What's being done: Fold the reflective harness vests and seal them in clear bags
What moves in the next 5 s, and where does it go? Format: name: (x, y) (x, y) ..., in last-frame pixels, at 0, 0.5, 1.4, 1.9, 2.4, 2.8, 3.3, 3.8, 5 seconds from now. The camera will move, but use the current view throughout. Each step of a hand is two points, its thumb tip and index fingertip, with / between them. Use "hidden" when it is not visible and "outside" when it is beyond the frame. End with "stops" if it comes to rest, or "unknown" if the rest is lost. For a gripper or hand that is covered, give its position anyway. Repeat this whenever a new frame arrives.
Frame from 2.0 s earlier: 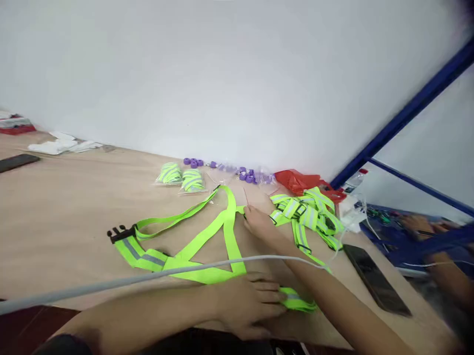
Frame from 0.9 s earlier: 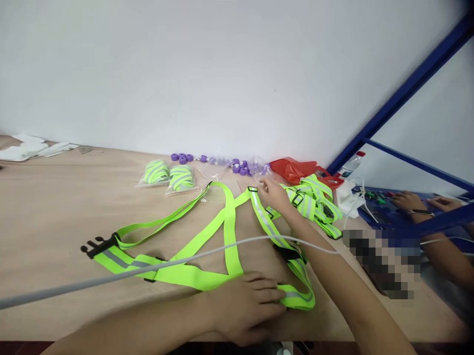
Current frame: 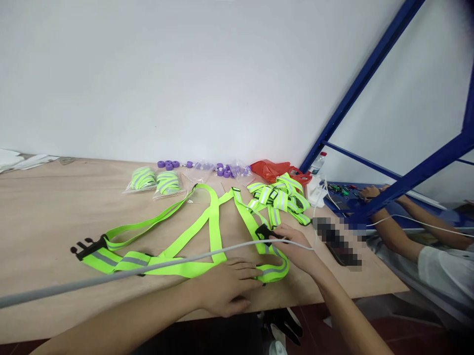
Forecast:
left hand: (251, 309)/(268, 290) (249, 306)/(264, 292) (252, 310)/(265, 290) (265, 311)/(272, 278) (267, 283)/(268, 268) (266, 284)/(268, 268) (280, 305)/(280, 271) (280, 287)/(289, 265) (294, 330)/(280, 285)
right hand: (268, 236)/(273, 245) (303, 233)/(306, 235) (267, 253)/(276, 258) (288, 227)/(303, 233) (300, 222)/(304, 228) (301, 222)/(305, 230) (271, 240)/(283, 242) (294, 223)/(306, 228) (247, 256)/(246, 261)

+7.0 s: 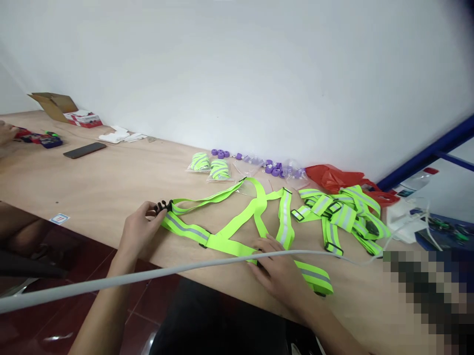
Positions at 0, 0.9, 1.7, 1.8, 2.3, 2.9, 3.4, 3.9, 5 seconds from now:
neon green reflective harness vest: (246, 229) (250, 232) (262, 237) (264, 236) (264, 236) (266, 236) (265, 233) stops
left hand: (166, 210)/(161, 212) (164, 204)/(158, 210) (206, 212)/(202, 221) (219, 219)/(216, 226) (243, 252)/(242, 250) (246, 262)/(244, 262) (241, 259)/(247, 254) (235, 256)/(243, 247) (241, 257)/(243, 241)
right hand: (252, 260)/(248, 261) (201, 262)/(194, 249) unknown

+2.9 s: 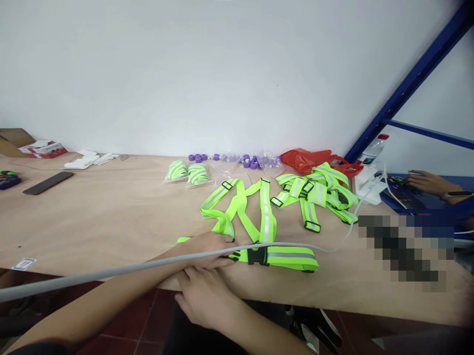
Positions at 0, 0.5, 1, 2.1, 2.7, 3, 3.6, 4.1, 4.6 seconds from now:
left hand: (232, 259)/(229, 259) (226, 257)/(232, 251) (221, 256)/(228, 245) (226, 255)/(225, 240) (227, 258)/(227, 242) (231, 261)/(232, 244) (224, 259)/(222, 232) (189, 251)/(196, 242) (190, 234)/(196, 231)
right hand: (177, 294)/(180, 281) (263, 258)/(256, 246) (267, 264)/(255, 242) (259, 258)/(248, 231) (256, 258)/(243, 233) (251, 259)/(236, 232) (260, 261)/(252, 232) (305, 266)/(290, 245) (308, 261)/(294, 245)

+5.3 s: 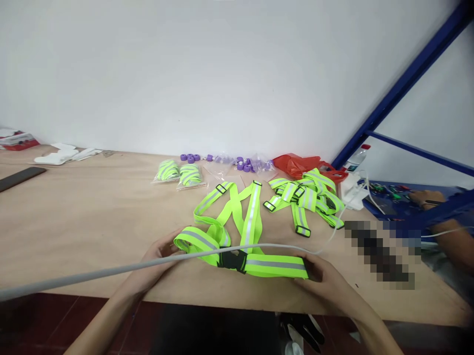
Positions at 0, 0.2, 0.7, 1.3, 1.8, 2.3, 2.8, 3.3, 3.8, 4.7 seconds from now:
left hand: (191, 250)/(195, 227) (188, 254)/(191, 224) (174, 258)/(180, 229) (165, 270)/(180, 245) (166, 267)/(177, 245) (160, 264)/(172, 248) (159, 270)/(174, 261) (177, 217)/(183, 209) (234, 294)/(245, 261) (236, 275)/(245, 259)
right hand: (294, 274)/(287, 252) (297, 270)/(290, 253) (301, 269)/(293, 257) (296, 274)/(292, 254) (299, 282)/(289, 257) (297, 270)/(284, 251) (299, 277)/(283, 260) (271, 259)/(259, 238) (228, 193)/(217, 186) (236, 173)/(232, 171)

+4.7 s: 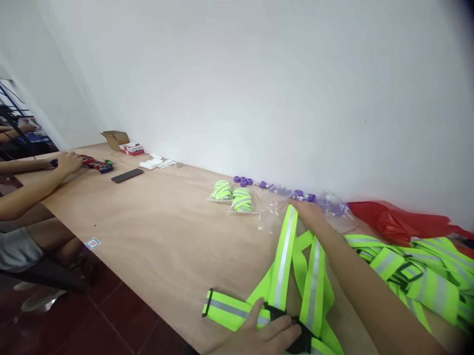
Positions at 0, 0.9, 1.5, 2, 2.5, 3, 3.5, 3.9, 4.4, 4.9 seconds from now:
neon green reflective harness vest: (293, 291) (295, 294) (294, 297) (292, 294) (300, 302) (294, 300) stops
left hand: outside/(308, 350) outside outside outside outside (206, 297)/(205, 289) (224, 299)/(207, 306) (231, 310)/(218, 302) (228, 313)/(222, 292) (218, 294)/(213, 283)
right hand: (295, 210)/(288, 206) (322, 217)/(325, 214) (313, 221)/(314, 216) (302, 216)/(303, 212) (314, 234)/(311, 222) outside outside outside outside outside

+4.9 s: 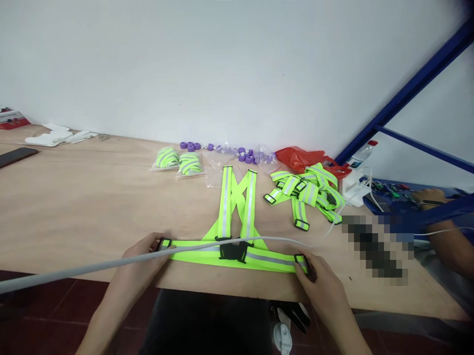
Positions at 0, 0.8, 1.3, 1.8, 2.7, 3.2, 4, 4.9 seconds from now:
left hand: (172, 244)/(168, 239) (171, 251)/(173, 236) (175, 238)/(163, 248) (183, 245)/(176, 235) (228, 263)/(239, 244) (242, 261)/(252, 247) (238, 272)/(257, 258) (272, 300)/(274, 264)
right hand: (298, 262)/(296, 251) (297, 262)/(298, 248) (298, 260)/(303, 261) (296, 264)/(297, 249) (288, 261)/(289, 245) (286, 261)/(291, 244) (292, 259)/(298, 242) (244, 261)/(236, 245)

